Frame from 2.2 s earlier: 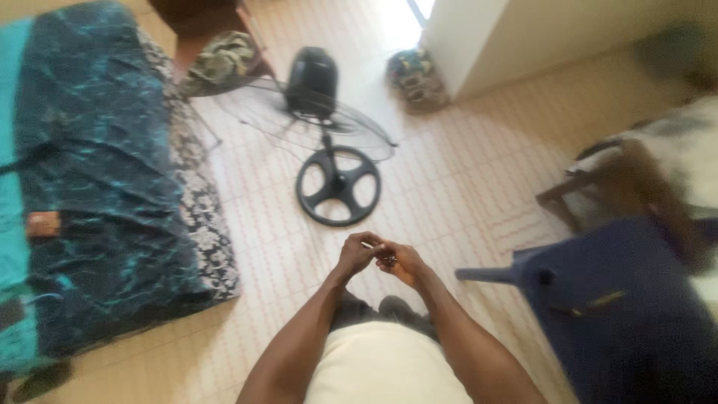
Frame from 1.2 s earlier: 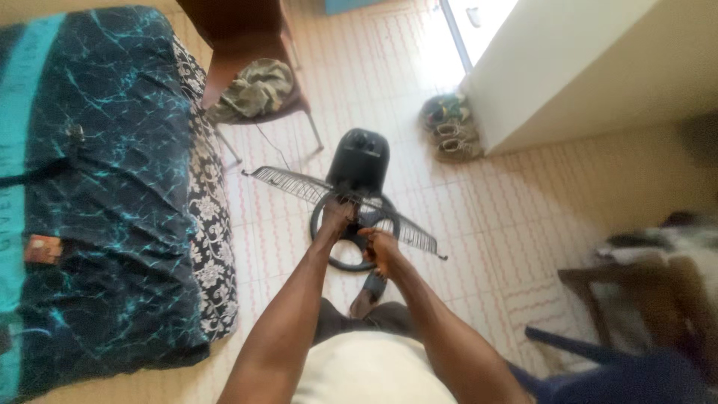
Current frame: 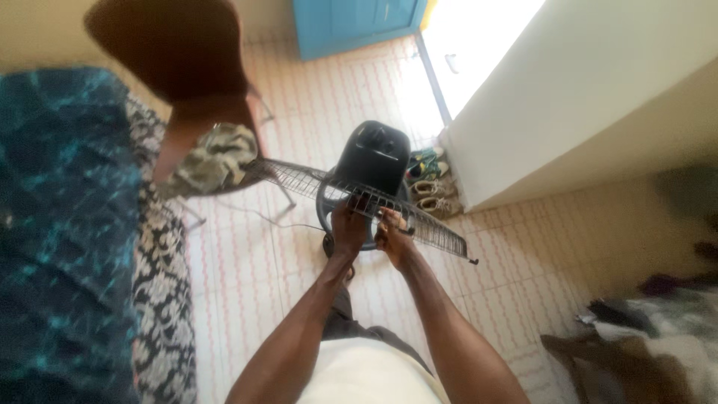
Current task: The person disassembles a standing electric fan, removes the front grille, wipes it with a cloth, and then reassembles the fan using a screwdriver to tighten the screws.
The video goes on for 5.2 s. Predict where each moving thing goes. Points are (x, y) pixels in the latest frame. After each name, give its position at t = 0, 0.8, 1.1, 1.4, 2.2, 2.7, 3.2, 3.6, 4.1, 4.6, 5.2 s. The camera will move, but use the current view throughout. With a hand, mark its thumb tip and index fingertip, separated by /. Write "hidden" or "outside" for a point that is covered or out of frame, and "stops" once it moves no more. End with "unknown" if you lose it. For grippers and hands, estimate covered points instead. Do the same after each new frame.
black standing fan with wire rear grille: (366, 191) (362, 84) (359, 53) (348, 35) (337, 31) (332, 36) (334, 26) (333, 21) (331, 19) (330, 20) (328, 29)
left hand: (363, 201)/(368, 206) (360, 86)/(364, 94) (358, 50)/(364, 58) (355, 36)/(358, 42) (343, 31)/(351, 31) (336, 42)/(340, 48) (299, 44)/(268, 59) (283, 36)/(282, 45) (278, 27)/(278, 42) (274, 34)/(274, 51) (273, 37)/(275, 52)
right hand: (388, 212)/(380, 211) (379, 98)/(373, 103) (378, 68)/(374, 76) (373, 42)/(370, 47) (369, 38)/(363, 43) (361, 46)/(356, 48) (362, 56)/(358, 63) (363, 59)/(361, 62) (351, 38)/(349, 39) (338, 23)/(334, 26) (337, 22)/(334, 30)

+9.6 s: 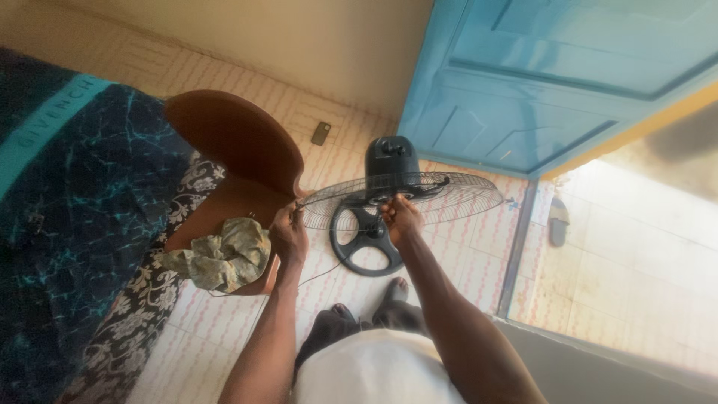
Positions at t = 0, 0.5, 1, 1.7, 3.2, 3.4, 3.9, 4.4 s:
left hand: (299, 206)/(298, 204) (331, 214)/(295, 218) (384, 197)/(373, 198) (366, 202)/(356, 207) (376, 177)/(386, 163) (383, 174)/(387, 165) (382, 175)/(389, 164) (384, 174)/(391, 160)

